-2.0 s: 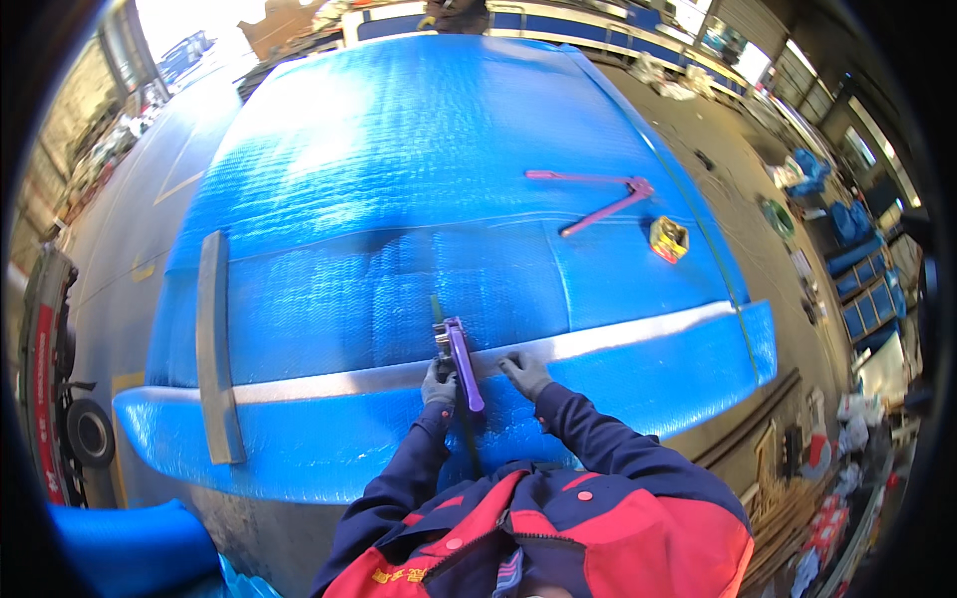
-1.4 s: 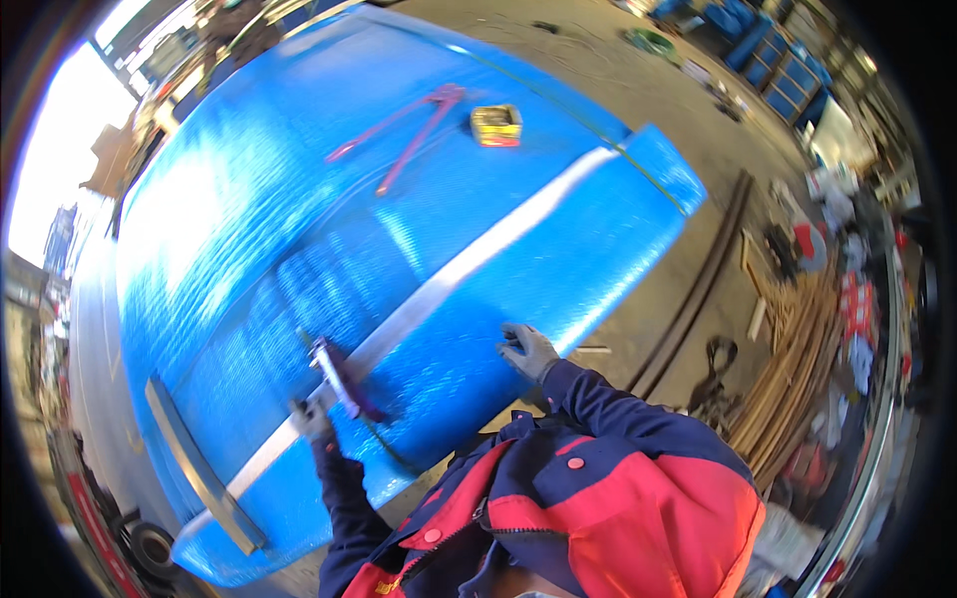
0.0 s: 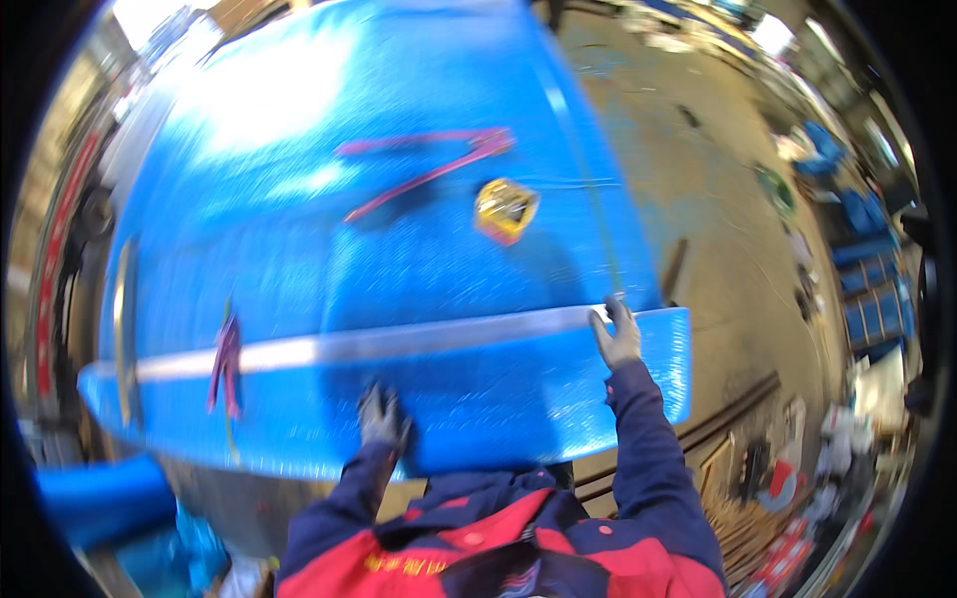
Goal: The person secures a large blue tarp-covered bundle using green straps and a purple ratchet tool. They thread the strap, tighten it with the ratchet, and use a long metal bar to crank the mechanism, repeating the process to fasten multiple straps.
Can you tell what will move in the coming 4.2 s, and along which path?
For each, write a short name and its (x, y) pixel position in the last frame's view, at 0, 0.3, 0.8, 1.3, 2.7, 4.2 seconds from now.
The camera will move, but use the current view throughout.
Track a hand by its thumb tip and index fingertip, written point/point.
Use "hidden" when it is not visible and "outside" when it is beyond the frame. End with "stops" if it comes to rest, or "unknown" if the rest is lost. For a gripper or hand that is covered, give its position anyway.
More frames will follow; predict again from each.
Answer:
green plastic strap: (229, 308) (229, 308) (229, 308) (229, 308) (282, 282) (250, 281)
left hand: (409, 420)/(392, 390) (421, 404)/(383, 379) (498, 357)/(444, 332) (503, 361)/(448, 333) (287, 433)/(293, 419) (231, 303)/(236, 301)
right hand: (596, 315)/(613, 298) (679, 188)/(703, 173) (683, 66)/(710, 50) (641, 30)/(664, 5) (256, 365)/(258, 362) (255, 473)/(253, 456)

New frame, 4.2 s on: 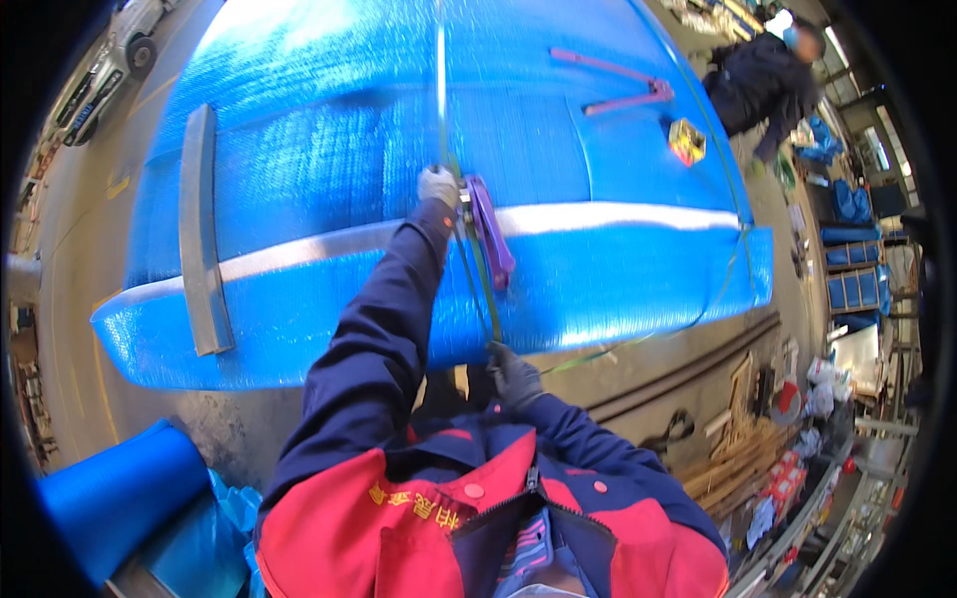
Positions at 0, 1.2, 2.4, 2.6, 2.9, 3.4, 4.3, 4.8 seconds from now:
purple ratchet strap tensioner: (483, 224) (482, 213) (484, 215) (484, 214) stops
green plastic strap: (444, 149) (444, 194) (450, 198) (454, 198) (459, 186) (460, 170) (470, 157) (465, 157)
left hand: (447, 163)/(452, 163) (450, 244)/(437, 219) (449, 240)/(439, 219) (455, 240)/(445, 222) (460, 232)/(448, 213) (468, 221)/(460, 207) (485, 242)/(469, 216) (485, 250)/(461, 230)
right hand: (497, 367)/(495, 346) (473, 203)/(478, 190) (473, 204)/(475, 192) (474, 204)/(474, 191) (476, 203)/(476, 190) (474, 197)/(476, 190) (473, 199)/(477, 185) (475, 211)/(490, 180)

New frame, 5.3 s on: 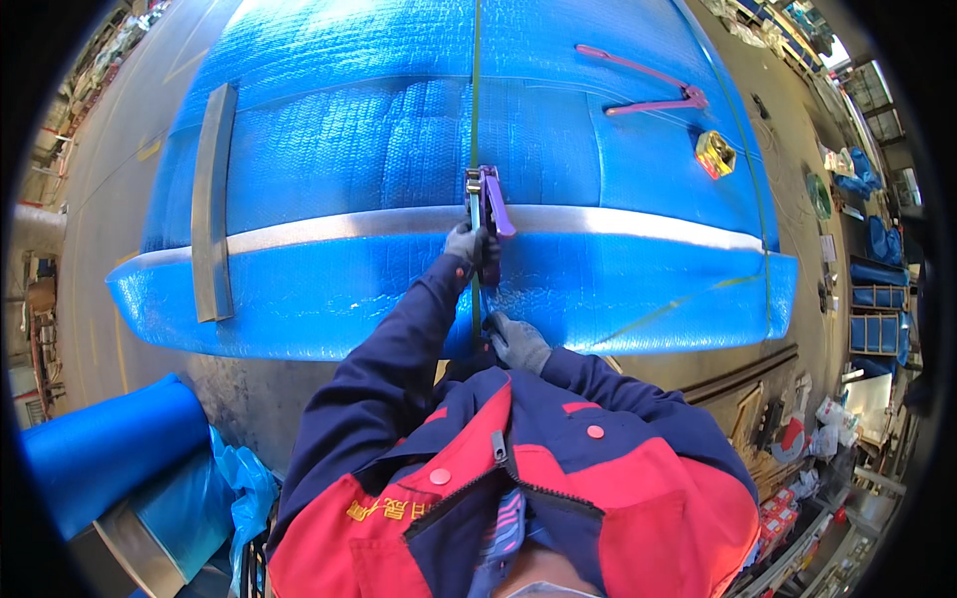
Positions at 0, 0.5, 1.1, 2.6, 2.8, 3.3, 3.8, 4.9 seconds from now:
left hand: (484, 224)/(486, 224) (471, 212)/(469, 215) (471, 233)/(470, 233) (467, 219)/(470, 219) (470, 221)/(469, 222) (475, 241)/(468, 237) (482, 246)/(468, 242) (489, 232)/(469, 224)
right hand: (488, 336)/(490, 326) (524, 252)/(525, 242) (504, 240)/(515, 217) (474, 233)/(492, 191) (477, 213)/(498, 186) (482, 200)/(505, 188) (471, 251)/(480, 223) (479, 183)/(486, 179)

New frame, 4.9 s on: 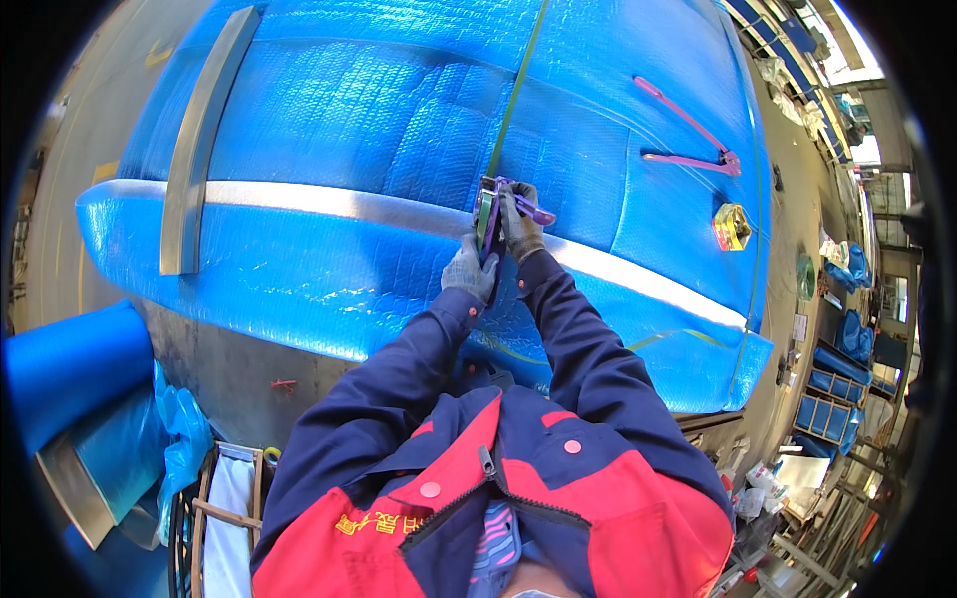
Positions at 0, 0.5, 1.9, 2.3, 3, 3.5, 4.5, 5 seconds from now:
left hand: (492, 251)/(473, 236) (500, 202)/(497, 208) (487, 237)/(467, 206) (498, 269)/(475, 236) (489, 260)/(472, 250) (492, 255)/(476, 246) (494, 251)/(474, 227) (484, 262)/(462, 231)
right hand: (495, 195)/(504, 192) (486, 211)/(497, 200) (485, 221)/(493, 206) (511, 175)/(513, 179) (481, 180)/(491, 180) (496, 184)/(502, 189) (479, 225)/(496, 218) (478, 228)/(491, 215)

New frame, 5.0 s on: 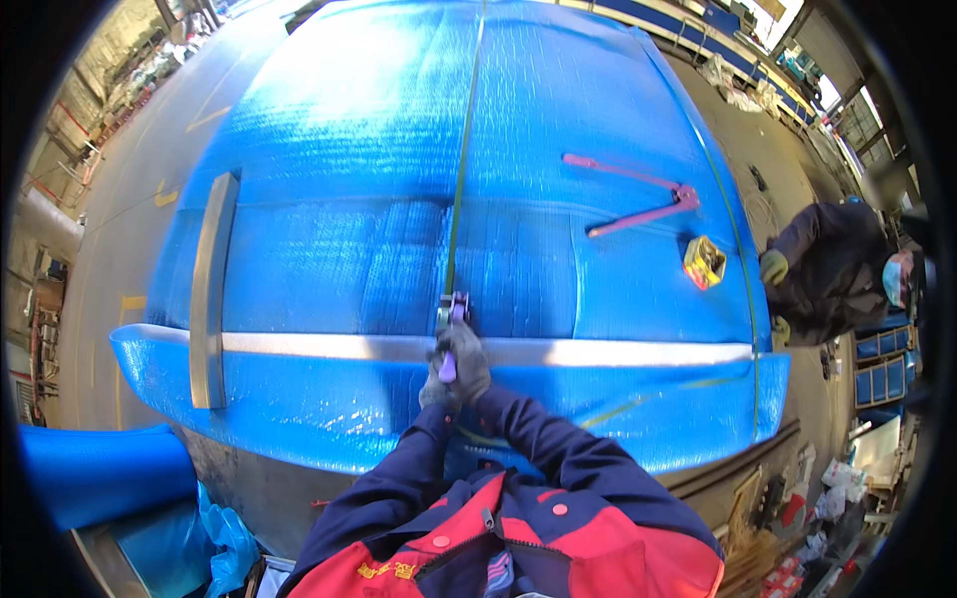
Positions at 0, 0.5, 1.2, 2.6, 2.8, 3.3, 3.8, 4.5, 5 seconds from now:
purple ratchet strap tensioner: (452, 329) (439, 329) (426, 356) (447, 339) (451, 335) (471, 321) (455, 344) stops
yellow container of metal clips: (704, 262) (704, 262) (702, 264) (642, 263) (545, 258) (341, 283) stops
small metal strap clip: hidden hidden hidden hidden hidden (339, 300) (395, 267) (415, 280) (439, 279)
left hand: (463, 377)/(438, 353) (441, 398)/(423, 377) (433, 391)/(426, 371) (449, 376)/(442, 359) (454, 373)/(443, 355) (475, 392)/(460, 359) (446, 383)/(437, 332) (424, 286)/(426, 284) (443, 287)/(450, 283)
right hand: (436, 353)/(444, 340) (424, 355)/(431, 343) (708, 259)/(711, 262) (657, 268)/(661, 259) (564, 260)/(564, 251) (351, 295)/(352, 288) (433, 275)/(426, 268) (445, 291)/(461, 279) (450, 296)/(456, 295)

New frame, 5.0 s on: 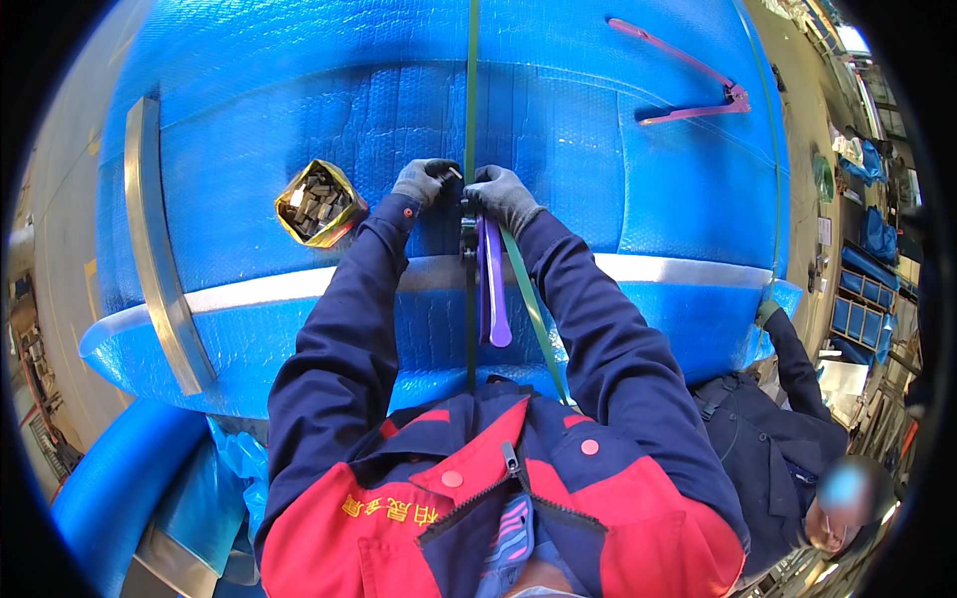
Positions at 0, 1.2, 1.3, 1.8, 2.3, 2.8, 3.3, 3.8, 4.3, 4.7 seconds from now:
green plastic strap: (470, 179) (456, 195) (451, 195) (446, 184) (476, 155) stops
long-handled pink crimping pliers: (692, 85) (692, 85) (692, 85) (706, 88) (711, 52) (448, 78) (463, 138) (471, 157) stops
small metal strap clip: (452, 173) (465, 185) (462, 186) (457, 180) (551, 177) (551, 177) hidden hidden hidden hidden
left hand: (449, 174)/(458, 167) (462, 178)/(452, 173) (459, 179)/(448, 174) (447, 182)/(442, 178) (560, 45)/outside outside (217, 103)/(255, 104) (287, 136)/(315, 137) (293, 140)/(320, 142) (239, 156)/(251, 161)
right hand: (464, 190)/(469, 185) (514, 195)/(522, 178) (590, 146)/(597, 148) (667, 112)/(659, 114) (701, 210)/(692, 194) (599, 177)/(607, 157) (620, 185)/(631, 178) (620, 186)/(626, 179) (621, 188)/(629, 181) (648, 201)/(651, 179)

